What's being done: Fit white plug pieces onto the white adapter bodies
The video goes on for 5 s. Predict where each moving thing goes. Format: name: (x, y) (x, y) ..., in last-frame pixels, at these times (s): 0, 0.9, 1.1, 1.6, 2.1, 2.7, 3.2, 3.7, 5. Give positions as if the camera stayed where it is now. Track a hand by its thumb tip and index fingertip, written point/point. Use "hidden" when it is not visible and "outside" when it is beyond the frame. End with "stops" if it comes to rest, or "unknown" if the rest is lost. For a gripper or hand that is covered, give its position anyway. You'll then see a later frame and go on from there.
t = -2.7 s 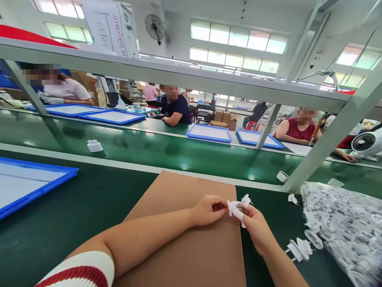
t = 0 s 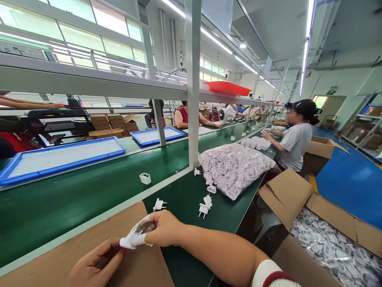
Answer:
white adapter body: (145, 179) (125, 186) (129, 188) outside outside outside outside (46, 230) hidden
white two-pin plug piece: (128, 242) (142, 255) (144, 246) (84, 275) outside outside outside (50, 222) hidden
white two-pin plug piece: (159, 205) (159, 205) (159, 205) (159, 205) (159, 205) (159, 205) (159, 205) (159, 209) (146, 225)
left hand: (127, 247)/(128, 243) (132, 184)/(124, 192) (127, 187)/(128, 192) (132, 263)/(133, 246) (126, 269)/(119, 275) (127, 268)/(118, 275) (128, 268)/(124, 270) (90, 212)/(82, 210) unknown
right hand: (134, 251)/(130, 235) (138, 264)/(137, 258) (140, 255)/(139, 251) (131, 240)/(128, 237) (133, 257)/(120, 266) (141, 250)/(127, 262) (128, 255)/(119, 241) (157, 212)/(153, 201) (145, 227)/(142, 220)

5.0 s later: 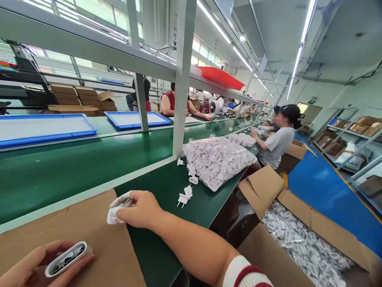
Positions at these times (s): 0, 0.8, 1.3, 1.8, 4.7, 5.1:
white adapter body: hidden hidden (108, 239) (91, 254) hidden hidden
white two-pin plug piece: (115, 215) (108, 230) (62, 247) outside hidden hidden
white two-pin plug piece: (183, 199) (183, 199) (183, 199) (183, 199) (136, 211) (131, 208)
right hand: (113, 217)/(110, 210) (117, 230)/(112, 225) (77, 243)/(84, 233) (66, 259)/(53, 263) (141, 218)/(132, 208) (135, 215)/(124, 200)

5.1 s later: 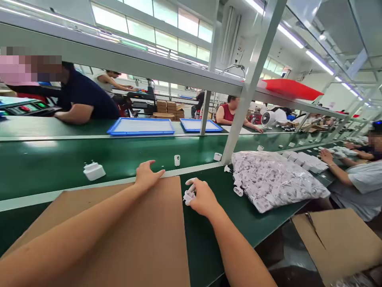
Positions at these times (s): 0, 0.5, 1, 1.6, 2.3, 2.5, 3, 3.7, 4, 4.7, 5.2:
white adapter body: (177, 160) hidden hidden (111, 231) (106, 235) (100, 243) (110, 221) outside stops
white adapter body: (218, 156) (218, 156) (218, 156) (218, 156) (218, 156) (218, 156) (218, 156) (218, 156) (155, 163) (145, 211) (139, 225)
white two-pin plug piece: (189, 196) (195, 190) (188, 188) (126, 221) (128, 225) (126, 229) (129, 209) outside outside stops
white two-pin plug piece: hidden hidden hidden hidden hidden hidden hidden (169, 200) (166, 204) (152, 207) (93, 232)
right hand: (190, 203)/(186, 187) (188, 195)/(187, 185) (178, 188)/(179, 187) (162, 210)/(160, 209) (173, 213)/(166, 216) (172, 213)/(164, 214) (177, 200)/(178, 186) (187, 195)/(185, 194) (183, 198)/(181, 198) (174, 194)/(175, 193) (157, 210)/(155, 207)

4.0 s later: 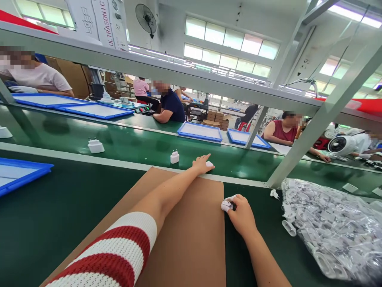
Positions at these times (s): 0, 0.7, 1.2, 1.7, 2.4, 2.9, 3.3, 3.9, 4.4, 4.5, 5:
white adapter body: (209, 165) (208, 204) (201, 214) (193, 214) (195, 193) (198, 164) (151, 159) stops
white adapter body: hidden (259, 174) (259, 174) (259, 174) (259, 174) (259, 174) (259, 174) (259, 174) (214, 165) (213, 166) (216, 180)
white two-pin plug piece: (226, 206) (242, 209) (195, 206) (190, 211) (193, 192) (198, 160) (151, 154) stops
left hand: (214, 166)/(210, 158) (214, 212)/(213, 195) (207, 223)/(207, 215) (209, 223)/(205, 221) (208, 191)/(207, 188) (196, 165)/(188, 157) (205, 171)/(207, 163) (204, 174)/(207, 168) (219, 172)/(214, 160) (217, 168)/(215, 163) (217, 188)/(218, 177)
right hand: (227, 206)/(224, 204) (225, 199)/(224, 198) (209, 207)/(207, 203) (215, 218)/(208, 216) (224, 199)/(225, 190) (254, 197)/(255, 190) (265, 198)/(270, 193) (242, 195)/(246, 189) (242, 194)/(244, 192) (242, 196)/(243, 194) (239, 197)/(238, 186)

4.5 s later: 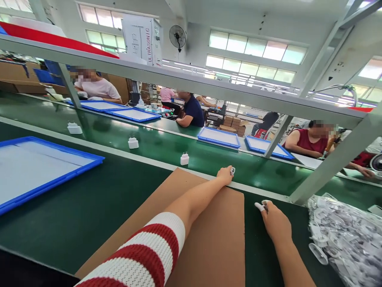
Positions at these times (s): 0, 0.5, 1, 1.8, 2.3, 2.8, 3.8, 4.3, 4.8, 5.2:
white adapter body: (232, 171) (237, 186) (229, 207) (223, 208) (217, 206) (220, 210) (190, 155) stops
white two-pin plug piece: (264, 205) (265, 207) (242, 206) (224, 203) (220, 204) (227, 209) (190, 151) stops
left hand: (235, 174)/(232, 169) (236, 194)/(237, 183) (231, 219)/(233, 207) (232, 220)/(228, 218) (232, 220)/(226, 218) (233, 222)/(233, 217) (230, 195)/(229, 181) (233, 204)/(237, 201) (233, 205)/(236, 205) (234, 205)/(237, 206)
right hand: (261, 206)/(262, 204) (259, 207)/(258, 195) (242, 208)/(240, 202) (240, 215)/(232, 210) (242, 219)/(237, 218) (239, 218)/(231, 209) (257, 204)/(255, 192) (282, 212)/(282, 202) (329, 222)/(339, 223) (337, 223)/(348, 222)

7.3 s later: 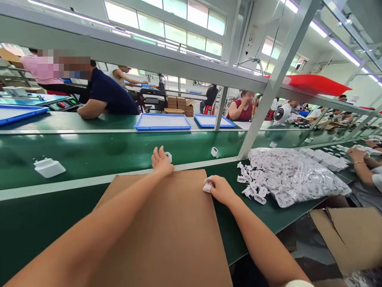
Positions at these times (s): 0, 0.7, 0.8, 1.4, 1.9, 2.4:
white adapter body: (168, 157) (193, 194) (188, 194) (174, 196) (179, 198) (152, 156)
white two-pin plug piece: (208, 187) (205, 181) (201, 184) (196, 191) (196, 190) (154, 153)
left hand: (172, 167)/(166, 149) (200, 199)/(195, 195) (201, 200)/(196, 196) (199, 199)/(195, 199) (200, 198)/(196, 198) (160, 159)/(157, 158)
right hand: (206, 187)/(204, 184) (202, 181)/(203, 177) (199, 184)/(199, 180) (204, 192)/(193, 191) (203, 192)/(192, 184) (240, 175)/(241, 173)

